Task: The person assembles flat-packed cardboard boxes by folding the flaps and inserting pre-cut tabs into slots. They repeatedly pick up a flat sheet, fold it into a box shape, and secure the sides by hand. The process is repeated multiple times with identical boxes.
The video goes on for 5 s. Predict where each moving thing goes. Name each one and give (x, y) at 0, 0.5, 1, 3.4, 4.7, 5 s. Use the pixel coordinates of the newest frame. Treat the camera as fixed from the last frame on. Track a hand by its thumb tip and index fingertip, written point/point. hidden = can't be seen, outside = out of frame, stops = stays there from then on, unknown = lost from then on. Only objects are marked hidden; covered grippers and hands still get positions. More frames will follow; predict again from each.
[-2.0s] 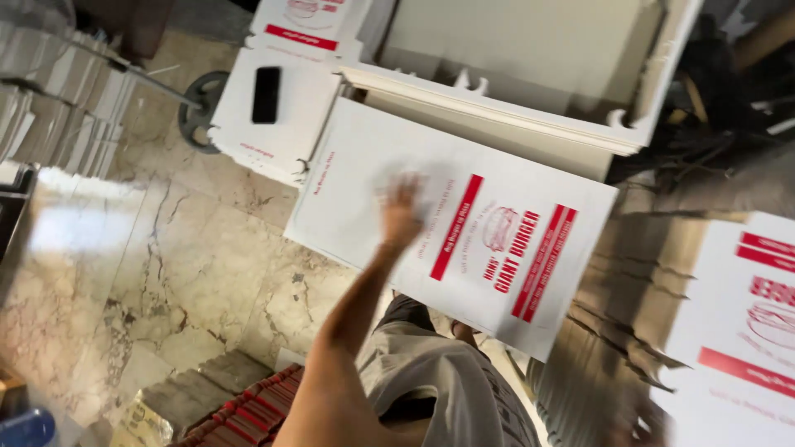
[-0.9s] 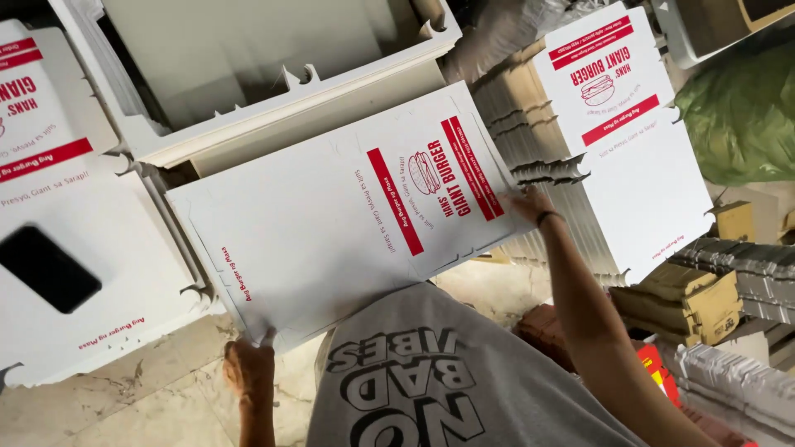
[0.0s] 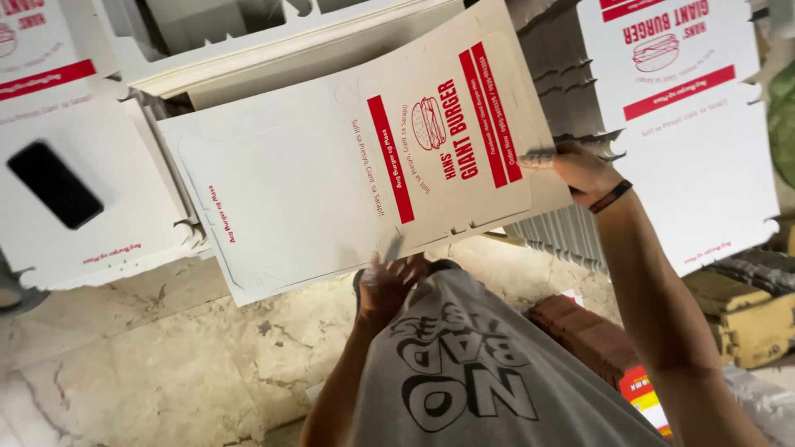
bunch of white printed burger box sheets: (366, 161) (360, 157) (364, 162) (422, 191) (395, 179) (405, 179)
left hand: (363, 249)/(379, 243) (336, 241)/(350, 235) (252, 286)/(249, 276) (89, 201)/(40, 192) (460, 148)/(472, 94) (474, 152)/(477, 101)
right hand: (515, 152)/(515, 156) (550, 213)/(518, 222) (510, 189)/(512, 179) (565, 197)/(557, 204) (517, 54)/(492, 76) (522, 79)/(497, 75)

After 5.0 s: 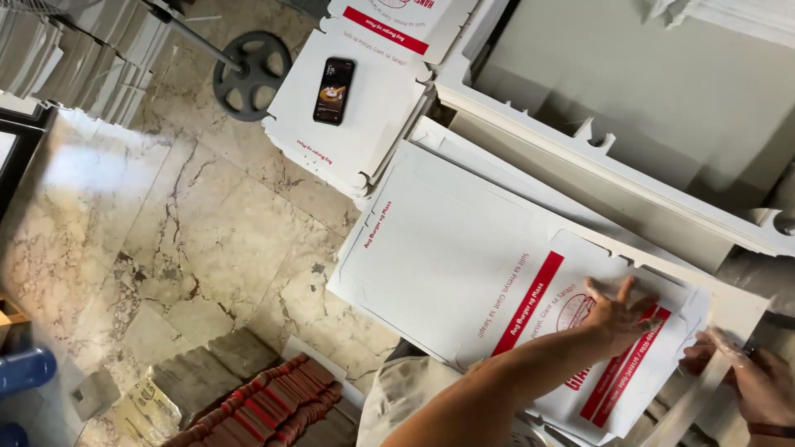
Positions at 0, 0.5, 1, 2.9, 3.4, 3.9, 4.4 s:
bunch of white printed burger box sheets: (522, 296) (494, 288) (503, 283) (492, 291) (486, 298) (498, 291) (530, 304)
left hand: (609, 355)/(659, 325) (521, 246)/(542, 223) (490, 238)/(516, 207) (360, 270)/(409, 274) (386, 268)/(415, 285) (383, 246)/(435, 267) (484, 255)/(520, 236)
right hand: (724, 355)/(703, 328) outside (482, 367)/(467, 376) (350, 299)/(344, 310) (348, 295)/(334, 305) (345, 295)/(331, 300) (356, 316)/(351, 318)

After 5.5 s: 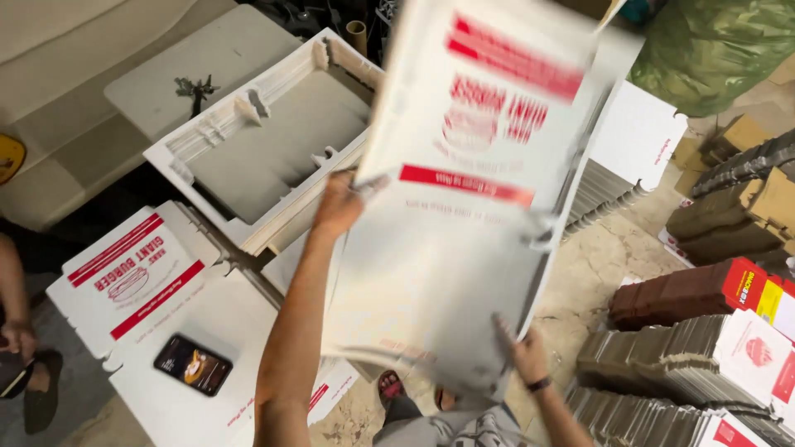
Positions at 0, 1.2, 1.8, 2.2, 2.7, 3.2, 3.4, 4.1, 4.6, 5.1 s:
bunch of white printed burger box sheets: (470, 199) (429, 242) (431, 235) (411, 248) (404, 253) (409, 243) (412, 241) (408, 235) stops
left hand: (387, 180)/(383, 178) (413, 384)/(400, 385) (376, 391)/(347, 404) (327, 353)/(285, 370) (282, 295)/(270, 296) (280, 287)/(275, 286) (281, 281)/(274, 282) (280, 284)/(274, 285) (283, 279)/(277, 281) (283, 277)/(276, 281)
right hand: (501, 323)/(499, 316) (414, 166)/(404, 152) (525, 199)/(532, 198) (514, 200)/(513, 199) (510, 193)/(516, 193) (454, 147)/(452, 131) (436, 143)/(429, 135) (433, 132)/(437, 130) (438, 134)/(441, 132) (441, 131)/(436, 127)

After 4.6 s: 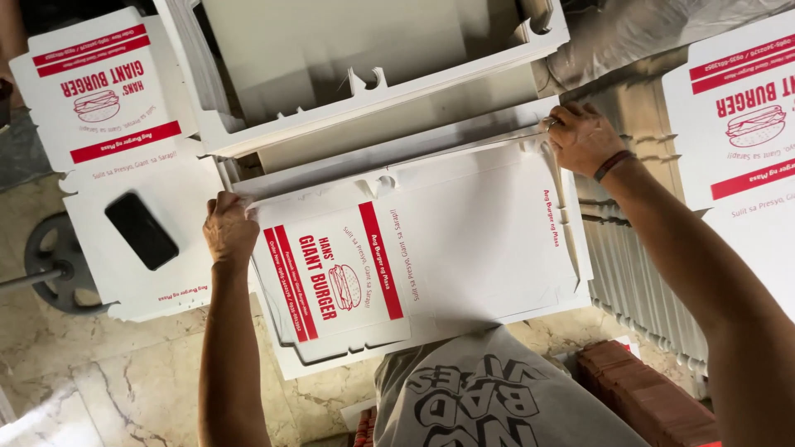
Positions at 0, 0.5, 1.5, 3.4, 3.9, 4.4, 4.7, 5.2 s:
bunch of white printed burger box sheets: (416, 246) (414, 250) (411, 249) hidden (423, 230) (416, 231) (430, 242) (428, 235)
right hand: (547, 136)/(553, 135) (553, 139)/(551, 127) (589, 147)/(595, 134) unknown

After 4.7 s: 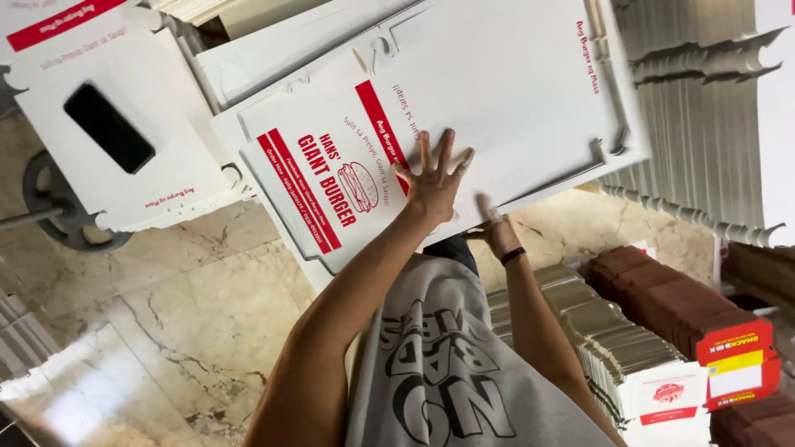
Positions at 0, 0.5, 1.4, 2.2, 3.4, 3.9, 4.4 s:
bunch of white printed burger box sheets: (435, 124) (432, 117) (408, 130) (429, 118) (449, 111) stops
white cardboard offcut frames: hidden hidden hidden hidden (413, 9) outside (474, 65)
left hand: (450, 214)/(470, 154) (430, 192)/(466, 149) (301, 244)/(287, 240) (284, 231)/(274, 221) (40, 116)/(31, 111) outside (64, 155)/(61, 160)
right hand: (479, 196)/(473, 201) (460, 213)/(456, 204) (621, 126)/(634, 115) (600, 146)/(623, 120) outside unknown

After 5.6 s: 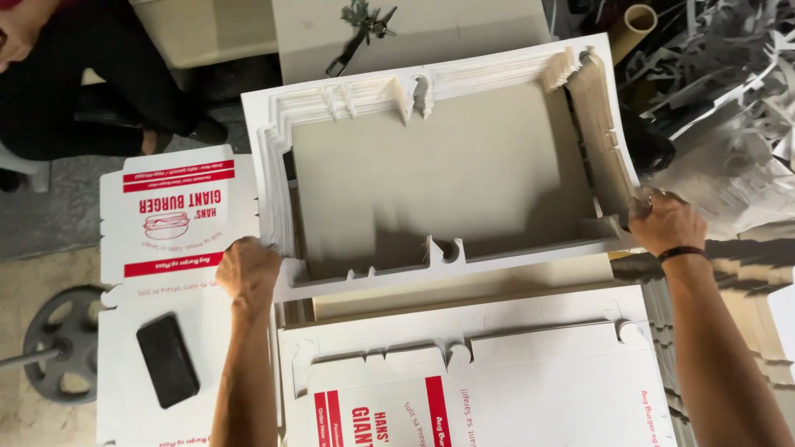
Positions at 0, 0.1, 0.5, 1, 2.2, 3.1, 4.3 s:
white cardboard offcut frames: (441, 168) (447, 165) (455, 166) (437, 184) (415, 182) (453, 190) (468, 204)
left hand: (268, 256)/(270, 261) (265, 257)/(266, 256) (268, 150)/(223, 103) (254, 107)/(268, 87) (482, 63)/(496, 53) (351, 305)/(352, 267) outside/(295, 446)
right hand: (640, 196)/(647, 198) (638, 205)/(644, 202) (633, 200)/(654, 196) (639, 209)/(645, 220) (639, 210)/(637, 198) (595, 260)/(598, 251) (654, 400)/(668, 384)

